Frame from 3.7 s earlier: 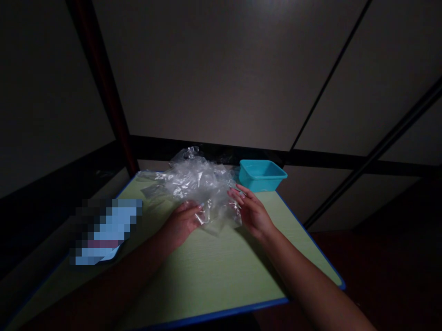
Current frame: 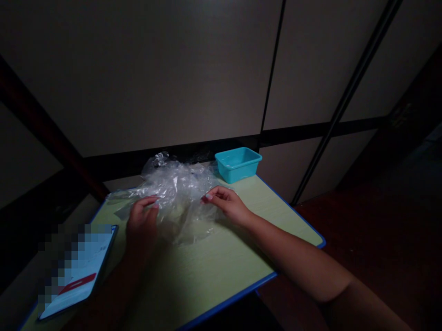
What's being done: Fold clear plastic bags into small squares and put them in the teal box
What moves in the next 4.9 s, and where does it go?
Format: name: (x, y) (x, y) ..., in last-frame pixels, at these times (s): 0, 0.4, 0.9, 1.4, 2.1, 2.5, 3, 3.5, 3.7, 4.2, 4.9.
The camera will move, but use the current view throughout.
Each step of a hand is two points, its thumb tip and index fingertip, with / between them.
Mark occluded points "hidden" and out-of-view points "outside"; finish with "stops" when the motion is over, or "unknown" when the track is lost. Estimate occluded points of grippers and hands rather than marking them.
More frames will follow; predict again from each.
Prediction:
clear plastic bag: (184, 219) (197, 237) (177, 246) (190, 249) (194, 262) (190, 249) (189, 262) (198, 263) (197, 263) (194, 264) (188, 255)
left hand: (162, 205)/(160, 199) (198, 241)/(200, 226) (193, 224)/(190, 221) (195, 220)/(192, 229) (179, 220)/(177, 223) (163, 210)/(164, 224) (169, 214)/(166, 216) (210, 280)/(206, 224) (207, 281)/(202, 222) (211, 254)/(202, 211) unknown
right hand: (206, 196)/(208, 199) (205, 211)/(199, 214) (196, 220)/(198, 218) (200, 207)/(208, 211) (206, 199)/(212, 199) (208, 209)/(205, 212) (210, 226)/(211, 234) (220, 212)/(220, 209) (216, 215)/(218, 214) (214, 224)/(221, 220) (202, 222)/(214, 231)

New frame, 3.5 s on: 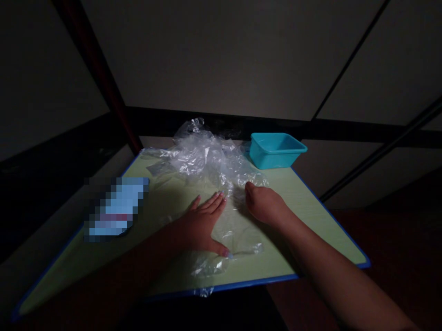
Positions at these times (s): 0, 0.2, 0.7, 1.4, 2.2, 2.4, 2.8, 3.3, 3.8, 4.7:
clear plastic bag: (216, 234) (216, 235) (213, 234) (211, 225) (212, 233) stops
left hand: (228, 254)/(229, 201) (225, 254)/(225, 199) (233, 231)/(230, 188) unknown
right hand: (247, 194)/(246, 191) (242, 196)/(243, 195) (238, 203)/(245, 202) (230, 198)/(239, 210) (240, 222)/(231, 224) (240, 233)/(236, 240) (234, 233)/(234, 242) (230, 194)/(232, 199) (219, 237)/(211, 201) (210, 241)/(215, 196)

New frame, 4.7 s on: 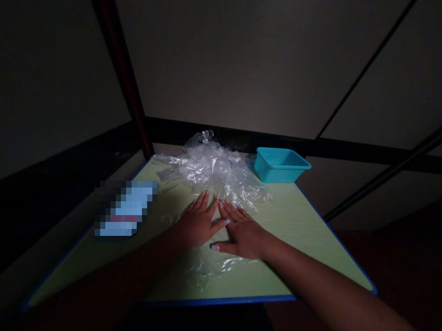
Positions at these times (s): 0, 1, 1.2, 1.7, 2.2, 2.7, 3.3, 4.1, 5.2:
clear plastic bag: (213, 243) (207, 238) (207, 238) (202, 237) (203, 238) (204, 238) (205, 240) (206, 238) (206, 244)
left hand: (228, 221)/(217, 197) (203, 222)/(192, 216) (192, 223)/(179, 221) (183, 212)/(174, 211) (190, 221)/(187, 213) (193, 215)/(174, 214) (193, 222)/(174, 222) (196, 208)/(181, 214) (226, 264)/(216, 229)

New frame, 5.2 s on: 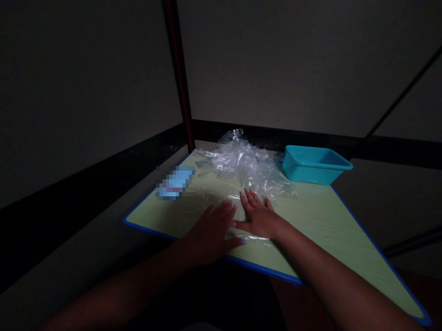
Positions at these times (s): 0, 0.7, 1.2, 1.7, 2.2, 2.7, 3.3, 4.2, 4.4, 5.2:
clear plastic bag: (225, 219) (222, 219) (223, 216) (223, 215) (222, 215) (220, 216) (220, 212) (225, 209) (223, 208) (226, 213)
left hand: (239, 235)/(235, 209) (205, 230)/(197, 208) (210, 231)/(209, 216) (198, 211)/(201, 211) (194, 209)/(198, 211) (190, 207)/(198, 205) (208, 207)/(210, 210) (217, 205)/(216, 207) (210, 203)/(206, 213) (272, 238)/(261, 201)

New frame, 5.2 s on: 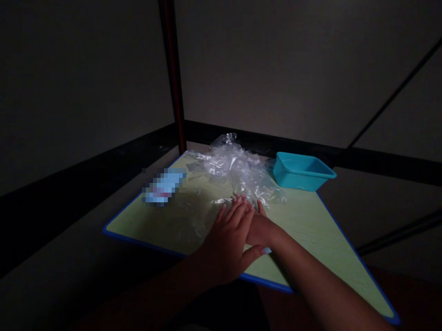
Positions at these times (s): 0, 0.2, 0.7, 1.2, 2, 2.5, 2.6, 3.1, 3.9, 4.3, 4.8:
left hand: (264, 247)/(254, 208) (253, 233)/(241, 205) (208, 228)/(205, 209) (210, 218)/(210, 198) (224, 204)/(224, 187) (218, 233)/(216, 201) (216, 234)/(214, 201) (210, 226)/(210, 198) (235, 235)/(231, 203) (243, 232)/(237, 207) (196, 227)/(199, 204)
right hand: (232, 235)/(229, 202) (237, 236)/(234, 201) (225, 242)/(230, 198) (226, 244)/(232, 198) (229, 248)/(235, 200) (228, 252)/(230, 200) (230, 253)/(229, 201) (240, 219)/(241, 186) (234, 247)/(232, 200) (235, 247)/(237, 200) (233, 253)/(238, 201)

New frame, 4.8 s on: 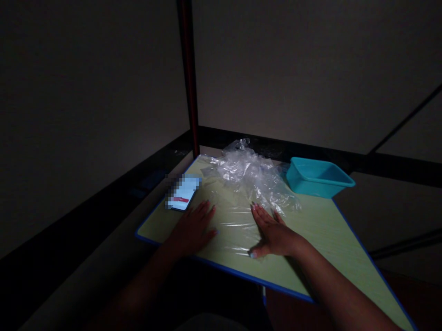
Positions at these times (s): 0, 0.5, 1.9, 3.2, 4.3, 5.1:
left hand: (215, 232)/(216, 210) (216, 222)/(216, 205) (261, 242)/(264, 221) (241, 216)/(245, 200) (200, 242)/(203, 245) (187, 268)/(198, 257)
right hand: (251, 258)/(252, 206) (227, 227)/(232, 204) (241, 250)/(257, 228) (247, 237)/(256, 214) (250, 285)/(243, 259) (208, 287)/(210, 247)

